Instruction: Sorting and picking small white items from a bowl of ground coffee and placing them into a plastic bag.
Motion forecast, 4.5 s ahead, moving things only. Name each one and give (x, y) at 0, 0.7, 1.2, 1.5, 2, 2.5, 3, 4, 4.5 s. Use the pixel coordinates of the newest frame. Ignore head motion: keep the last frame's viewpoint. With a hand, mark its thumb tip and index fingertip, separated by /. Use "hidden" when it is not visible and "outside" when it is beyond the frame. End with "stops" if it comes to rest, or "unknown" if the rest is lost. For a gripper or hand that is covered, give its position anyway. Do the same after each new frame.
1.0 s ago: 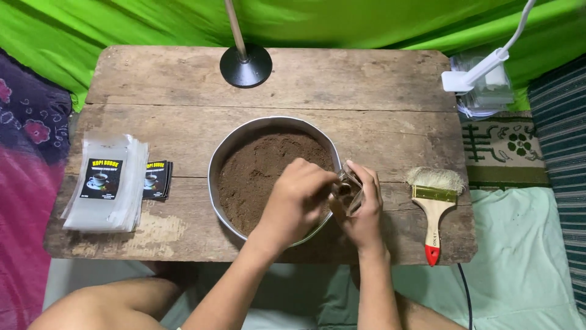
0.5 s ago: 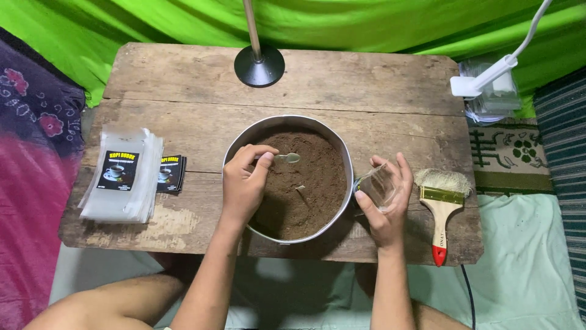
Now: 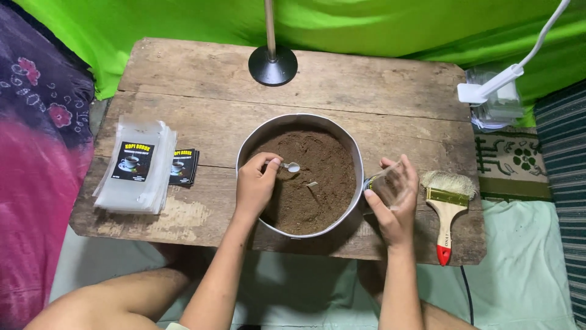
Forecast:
small plastic spoon: (289, 167) (300, 169) (288, 159) (282, 153) (285, 181) hidden hidden hidden hidden
small plastic spoon: (312, 188) (312, 188) (311, 143) (311, 153) (303, 184) (303, 181) (304, 155) (308, 173) (308, 169)
left hand: (276, 162)/(283, 163) (296, 178)/(299, 171) (275, 148)/(278, 142) (283, 160)/(284, 159) (279, 180)/(281, 180) (284, 189)/(287, 190) (286, 165)/(289, 162) (289, 169)/(283, 175) (289, 171)/(283, 175)
right hand: (364, 191)/(404, 155) (311, 192)/(310, 168) (316, 156)/(312, 147) (312, 165)/(310, 162) (313, 187)/(307, 185) (311, 188)/(305, 184) (314, 166)/(309, 159) (317, 167)/(310, 170) (315, 169)/(308, 165)

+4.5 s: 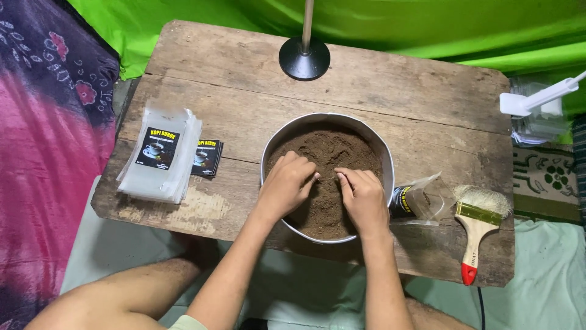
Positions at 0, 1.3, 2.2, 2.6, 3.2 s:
small plastic spoon: (336, 177) (332, 172) (336, 171) (332, 178) (331, 194)
left hand: (316, 177)/(308, 180) (309, 164)/(305, 170) (305, 162)/(301, 168) (310, 166)/(307, 173) (312, 187)/(309, 189)
right hand: (342, 176)/(335, 172) (342, 173)/(337, 170) (346, 172)/(341, 169) (342, 181)/(335, 177) (338, 190)/(336, 183)

